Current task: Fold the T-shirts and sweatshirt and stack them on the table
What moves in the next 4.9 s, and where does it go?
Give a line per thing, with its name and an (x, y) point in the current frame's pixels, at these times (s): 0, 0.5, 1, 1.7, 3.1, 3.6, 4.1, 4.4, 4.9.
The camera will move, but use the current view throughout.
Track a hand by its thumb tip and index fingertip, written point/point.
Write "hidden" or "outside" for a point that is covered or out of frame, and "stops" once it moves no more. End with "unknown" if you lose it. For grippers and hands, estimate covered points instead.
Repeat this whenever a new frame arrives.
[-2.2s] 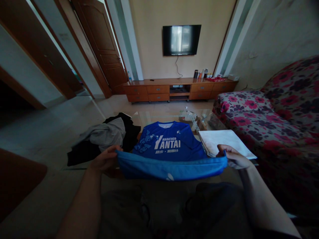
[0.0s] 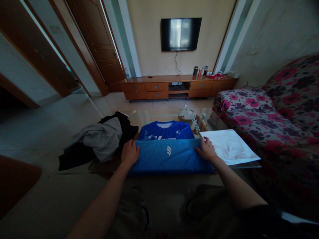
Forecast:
left hand: (139, 147)/(136, 141) (149, 146)/(148, 139) (151, 143)/(148, 137) (163, 154)/(163, 143) (148, 147)/(143, 144) (145, 142)/(139, 135) (144, 140)/(140, 136) (146, 133)/(144, 130) (148, 127)/(147, 125)

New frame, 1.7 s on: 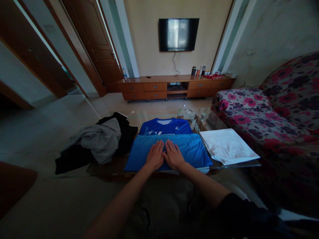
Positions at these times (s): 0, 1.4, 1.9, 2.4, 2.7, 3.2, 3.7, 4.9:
left hand: (163, 154)/(163, 144) (148, 148)/(142, 145) (145, 143)/(139, 136) (144, 141)/(140, 136) (146, 134)/(143, 130) (147, 128)/(146, 126) stops
right hand: (164, 154)/(167, 144) (191, 146)/(195, 140) (187, 139)/(192, 133) (187, 137)/(192, 132) (188, 130)/(190, 126) (184, 124)/(184, 121) (181, 125)/(181, 122) (186, 124)/(185, 123)

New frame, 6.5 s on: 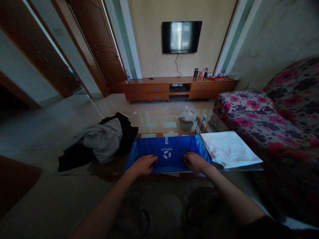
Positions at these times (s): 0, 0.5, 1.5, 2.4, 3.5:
left hand: (151, 167)/(156, 164) (149, 159)/(148, 158) (143, 146)/(142, 143) (159, 143)/(158, 136) (149, 142)/(146, 136)
right hand: (190, 164)/(187, 163) (191, 159)/(191, 159) (196, 146)/(198, 143) (168, 141)/(170, 135) (184, 142)/(189, 135)

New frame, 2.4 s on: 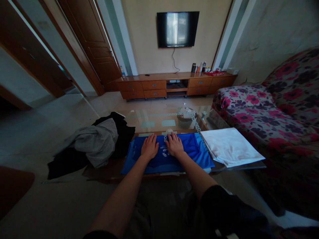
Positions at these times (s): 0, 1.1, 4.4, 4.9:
left hand: (158, 144)/(157, 136) (147, 143)/(144, 136) (136, 151)/(135, 149) (139, 148)/(139, 144)
right hand: (167, 141)/(169, 134) (184, 142)/(189, 134) unknown

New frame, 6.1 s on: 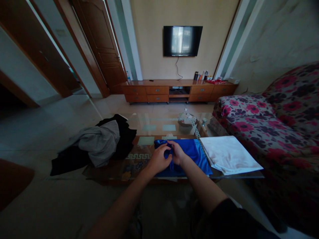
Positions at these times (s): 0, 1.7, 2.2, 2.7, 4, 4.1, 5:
blue marathon T-shirt: (183, 158) (176, 154) (175, 151) (177, 155) (180, 153) (177, 157) (177, 157)
left hand: (170, 155)/(172, 150) (181, 164)/(184, 155) (172, 151)/(170, 147) (183, 160)/(186, 160) (188, 164)/(190, 167) (181, 160)/(181, 158) (169, 148)/(167, 142)
right hand: (168, 143)/(166, 145) (166, 136)/(166, 134) (178, 138)/(178, 136) (186, 146)/(186, 146) (192, 143)/(190, 138) (189, 145)/(186, 140) (179, 147)/(180, 139)

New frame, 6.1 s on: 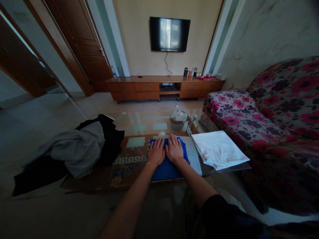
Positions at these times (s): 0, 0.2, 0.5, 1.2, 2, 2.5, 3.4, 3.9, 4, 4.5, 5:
blue marathon T-shirt: (168, 160) (168, 160) (168, 160) (168, 160) (169, 162) (163, 166) (150, 173) (156, 166) (165, 158) (175, 160) (188, 156)
left hand: (163, 150)/(163, 140) (163, 150)/(164, 141) (161, 150)/(158, 140) (159, 165)/(159, 154) (163, 175)/(161, 166) (163, 178)/(163, 172) (171, 171)/(180, 168) (164, 164)/(164, 161) (164, 164)/(165, 161) (162, 163)/(163, 161) (168, 157)/(173, 157)
right hand: (167, 147)/(169, 138) (164, 148)/(165, 141) (172, 144)/(177, 137) (172, 162)/(174, 150) (176, 148)/(176, 142) (179, 154)/(180, 149) (166, 155)/(166, 155) (171, 155)/(172, 152) (176, 151)/(178, 148) (195, 137)/(195, 136) unknown

